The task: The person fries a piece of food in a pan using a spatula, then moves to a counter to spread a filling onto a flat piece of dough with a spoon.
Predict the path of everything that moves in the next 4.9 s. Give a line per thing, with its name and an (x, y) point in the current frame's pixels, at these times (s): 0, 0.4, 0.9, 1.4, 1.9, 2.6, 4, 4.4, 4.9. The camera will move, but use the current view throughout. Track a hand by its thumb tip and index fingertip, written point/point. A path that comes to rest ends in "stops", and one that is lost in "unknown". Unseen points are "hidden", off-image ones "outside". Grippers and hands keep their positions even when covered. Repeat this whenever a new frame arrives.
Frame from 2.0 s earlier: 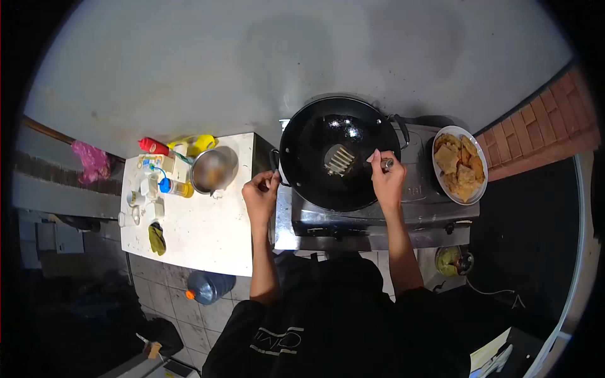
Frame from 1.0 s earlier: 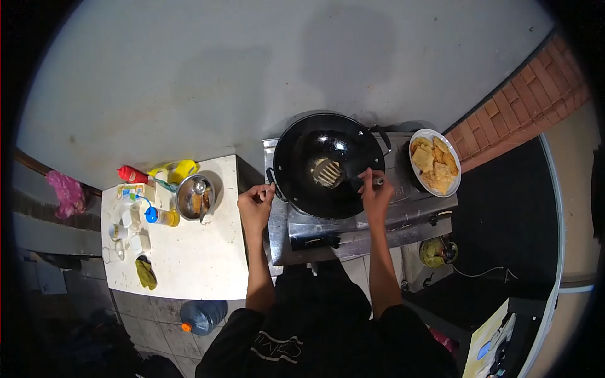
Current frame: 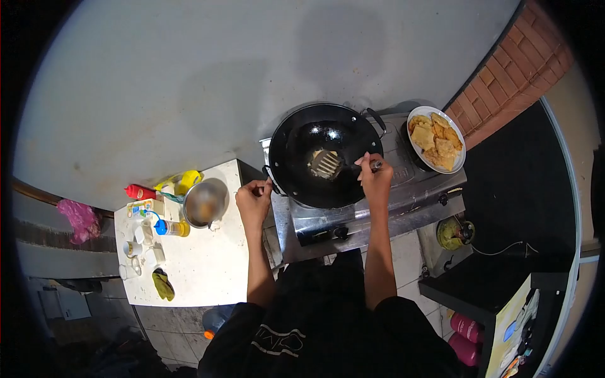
right hand: (365, 154)/(361, 164) (365, 154)/(361, 165) (371, 153)/(365, 160) (366, 143)/(364, 150) (365, 147)/(361, 157) (364, 155)/(360, 164) stops

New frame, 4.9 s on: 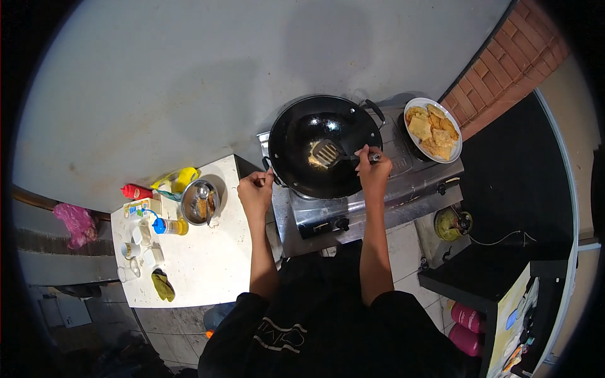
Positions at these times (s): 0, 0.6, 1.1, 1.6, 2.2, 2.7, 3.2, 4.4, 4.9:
slotted metal spatula: (347, 156) (346, 156) (350, 154) (358, 148) (352, 147) (353, 145) (357, 141) (360, 142) (352, 142)
right hand: (364, 147)/(360, 155) (364, 147)/(360, 155) (368, 141)/(362, 150) (377, 130)/(373, 141) (368, 129)/(365, 140) (367, 127)/(366, 139) (369, 124)/(368, 135) (370, 123)/(370, 136) (364, 123)/(363, 135)

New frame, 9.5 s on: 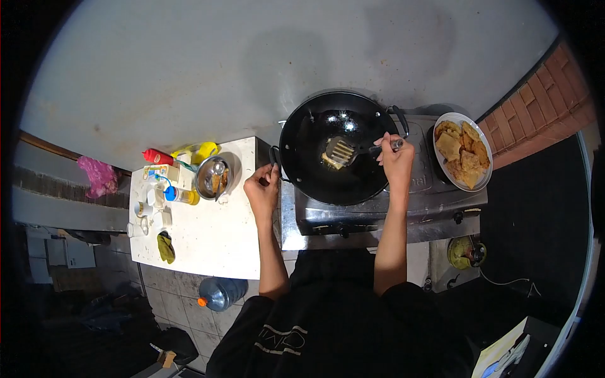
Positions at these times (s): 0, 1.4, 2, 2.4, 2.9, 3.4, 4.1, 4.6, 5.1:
slotted metal spatula: (363, 149) (368, 150) (366, 150) (378, 150) (365, 156) (358, 161) (359, 166) (360, 157) (356, 144)
square piece of fried stuffed dough: (337, 154) (337, 154) (337, 154) (337, 154) (337, 154) (326, 145) (320, 153) (310, 153) (299, 152)
right hand: (383, 134)/(378, 144) (388, 132)/(382, 144) (384, 133)/(379, 143) (396, 128)/(393, 141) (377, 134)/(379, 146) (376, 152)/(372, 158) (381, 151)/(375, 160) (375, 134)/(374, 149) (373, 123)/(371, 138)

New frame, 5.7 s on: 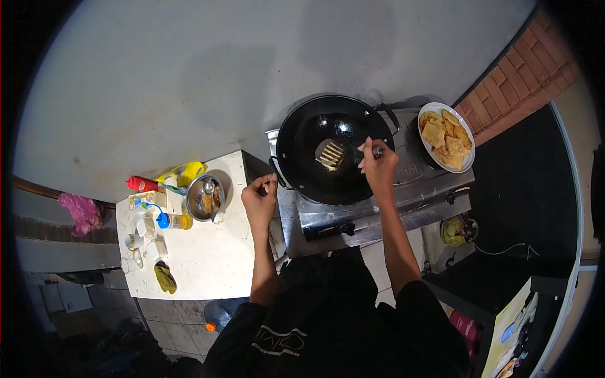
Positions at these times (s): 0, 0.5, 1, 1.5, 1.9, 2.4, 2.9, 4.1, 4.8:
slotted metal spatula: (352, 154) (364, 154) (366, 166) (357, 160) (356, 158) (356, 158) (363, 156) stops
right hand: (366, 140)/(363, 152) (384, 144)/(378, 154) (387, 153)/(381, 163) (373, 150)/(368, 159) (373, 148)/(369, 157) (374, 148)/(369, 157) (380, 146)/(378, 156) (365, 145)/(371, 157) (374, 143)/(376, 158)

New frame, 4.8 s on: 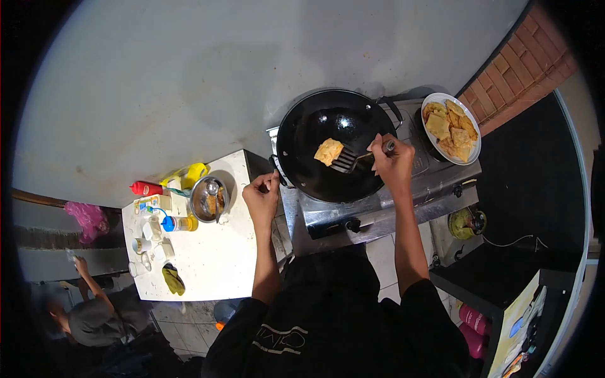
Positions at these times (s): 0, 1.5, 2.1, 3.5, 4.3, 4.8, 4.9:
slotted metal spatula: (363, 156) (358, 156) (387, 173) (385, 170) (385, 170) hidden hidden
left hand: (276, 172)/(275, 175) (278, 174)/(275, 176) (278, 172)/(274, 174) (279, 180)/(277, 178) (492, 325)/(494, 322) (489, 361)/(485, 360) (489, 362)/(486, 360)
right hand: (375, 138)/(378, 154) (376, 147)/(369, 153) (411, 193)/(407, 184) (417, 195)/(421, 182) (490, 339)/(491, 335) (474, 371)/(474, 369) (476, 373)/(475, 371)

